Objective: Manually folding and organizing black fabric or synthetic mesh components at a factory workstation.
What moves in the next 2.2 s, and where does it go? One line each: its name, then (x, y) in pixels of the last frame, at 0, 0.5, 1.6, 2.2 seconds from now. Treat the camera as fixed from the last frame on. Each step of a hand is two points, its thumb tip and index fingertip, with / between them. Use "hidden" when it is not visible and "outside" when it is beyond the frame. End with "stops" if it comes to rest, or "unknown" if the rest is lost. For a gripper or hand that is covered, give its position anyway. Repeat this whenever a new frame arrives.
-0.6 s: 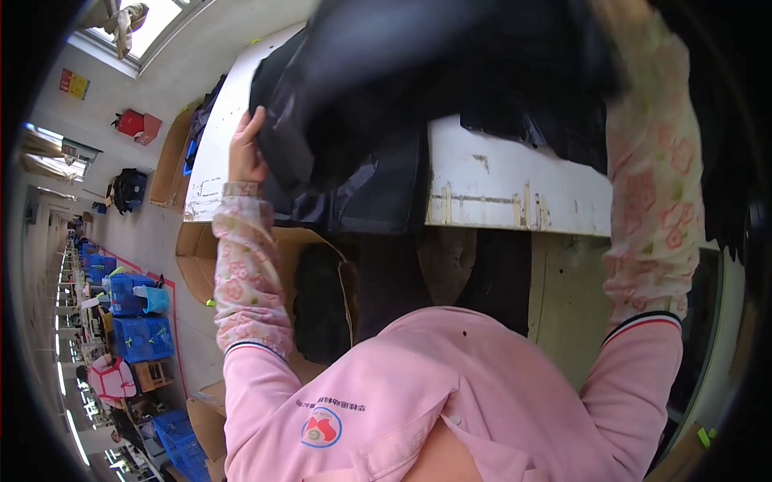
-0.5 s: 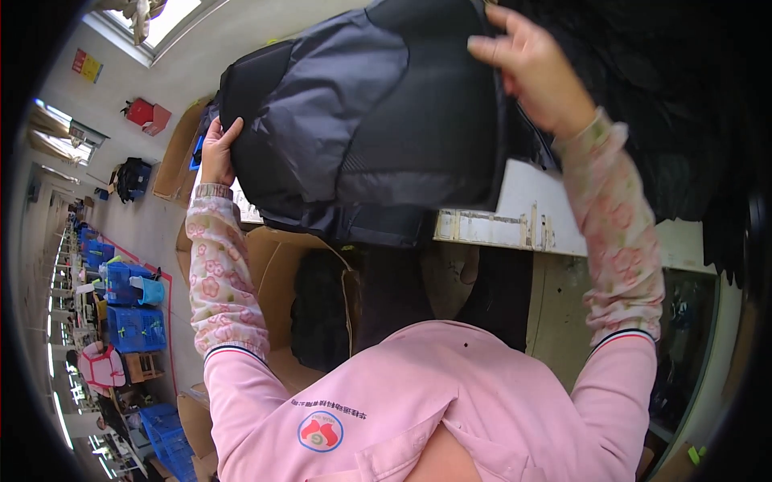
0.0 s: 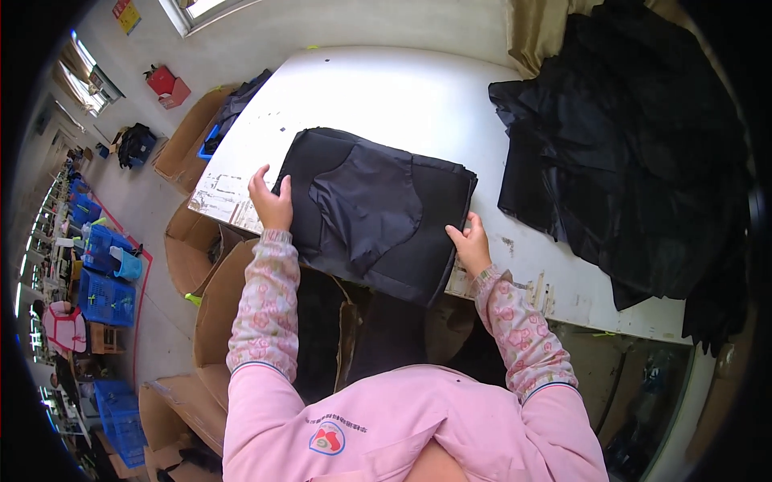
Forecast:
bunch of loose black fabric pieces: (564, 187) (564, 187) (570, 184) (539, 258)
left hand: (286, 181)/(267, 171) (417, 269)/(420, 223) (393, 268)/(394, 224) (398, 262)/(401, 220)
right hand: (451, 223)/(461, 213) (469, 172)/(471, 181) (611, 176)/(611, 165) (580, 249)/(581, 221)

